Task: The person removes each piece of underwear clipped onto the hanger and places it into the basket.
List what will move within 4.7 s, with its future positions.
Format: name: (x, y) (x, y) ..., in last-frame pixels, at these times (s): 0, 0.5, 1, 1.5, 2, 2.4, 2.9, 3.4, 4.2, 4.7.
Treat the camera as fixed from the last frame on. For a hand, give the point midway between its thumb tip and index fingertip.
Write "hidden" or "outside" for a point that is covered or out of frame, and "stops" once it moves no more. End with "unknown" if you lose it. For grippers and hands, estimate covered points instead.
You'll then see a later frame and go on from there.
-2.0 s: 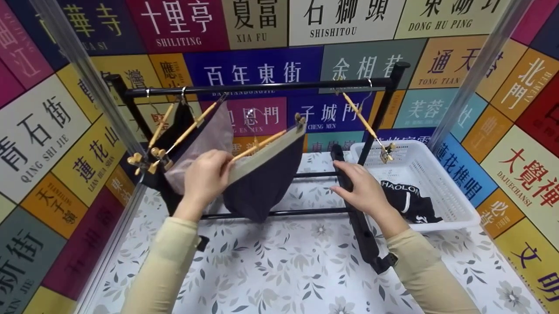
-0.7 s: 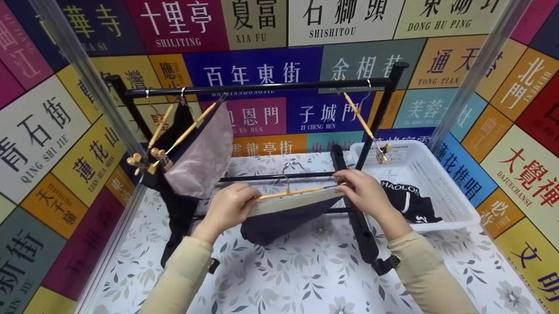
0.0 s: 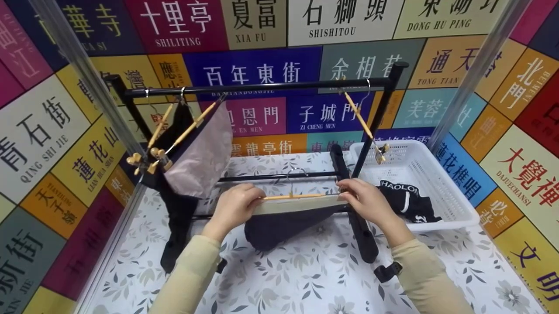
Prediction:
right hand: (343, 186) (344, 193) (343, 196) (343, 193) (344, 192) (345, 192) (345, 189) (343, 190) (325, 195) (325, 197)

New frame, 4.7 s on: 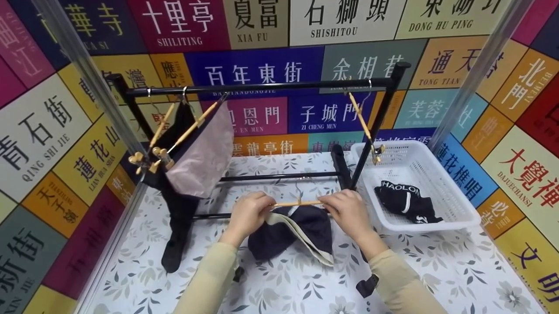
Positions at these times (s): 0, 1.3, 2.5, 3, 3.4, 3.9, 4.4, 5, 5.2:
left hand: (279, 200) (273, 196) (276, 189) (275, 188) (281, 193) (286, 196) (284, 198) (282, 198) (279, 198)

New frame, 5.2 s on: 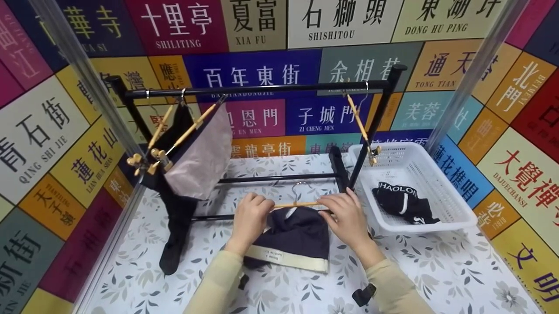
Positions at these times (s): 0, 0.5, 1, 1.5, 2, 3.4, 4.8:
wooden clip hanger: (295, 205) (282, 202) (273, 201) (269, 202) (265, 204) (263, 211) (264, 205)
left hand: (277, 200) (267, 199) (257, 198) (252, 201) (249, 206) (251, 213) (252, 210)
right hand: (323, 202) (315, 210) (306, 224) (300, 232) (299, 236) (303, 246) (326, 221)

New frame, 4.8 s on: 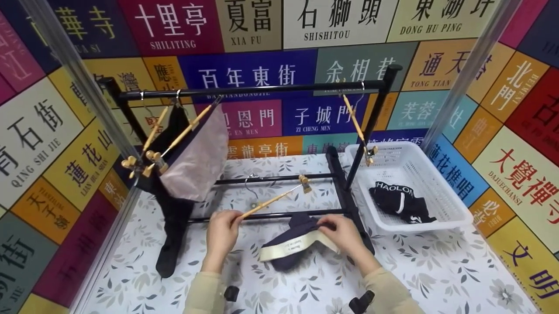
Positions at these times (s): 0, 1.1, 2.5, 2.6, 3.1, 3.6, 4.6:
navy underwear with beige waistband: (299, 242) (360, 200) (402, 192) (405, 193) (393, 201) (390, 202) (395, 199)
wooden clip hanger: (261, 206) (249, 212) (244, 211) (243, 211) (244, 201) (245, 194) (251, 172)
left hand: (249, 211) (237, 218) (229, 218) (229, 217) (230, 208) (232, 201) (236, 177)
right hand: (324, 221) (389, 181) (433, 168) (431, 169) (412, 181) (404, 194) (395, 203)

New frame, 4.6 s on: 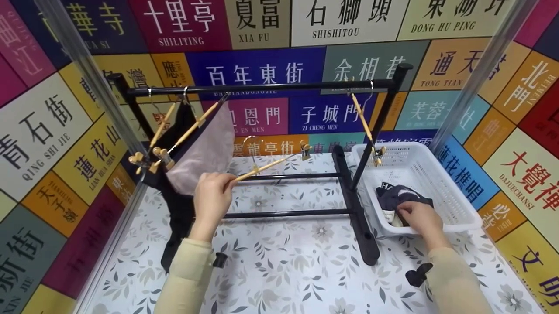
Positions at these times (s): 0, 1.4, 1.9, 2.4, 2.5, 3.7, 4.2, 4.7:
wooden clip hanger: (257, 170) (262, 138) (262, 129) (261, 118) (261, 116) (267, 120) (264, 117) (263, 122)
left hand: (242, 175) (246, 144) (244, 135) (244, 125) (244, 123) (253, 129) (256, 130) (252, 138)
right hand: (402, 204) (390, 198) (376, 201) (358, 206) (355, 207) (335, 201) (327, 190) (318, 192)

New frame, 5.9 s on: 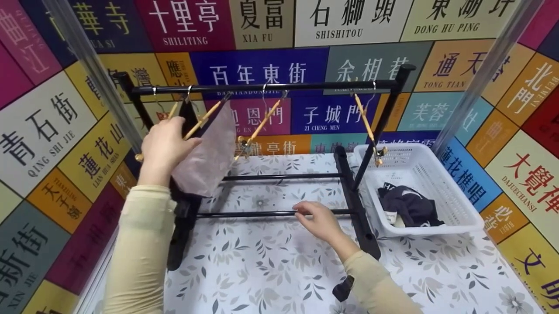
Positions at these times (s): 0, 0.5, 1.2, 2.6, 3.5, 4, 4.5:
pink underwear with dark waistband: (210, 157) (211, 156) (210, 154) (228, 157) (262, 193) (272, 201) (272, 206)
wooden clip hanger: (199, 124) (200, 124) (201, 123) (218, 128) (259, 175) (270, 188) (273, 195)
left hand: (198, 128) (195, 130) (194, 140) (203, 141) (238, 182) (247, 192) (248, 195)
right hand: (299, 207) (291, 209) (285, 203) (283, 185) (296, 172) (313, 170) (323, 177)

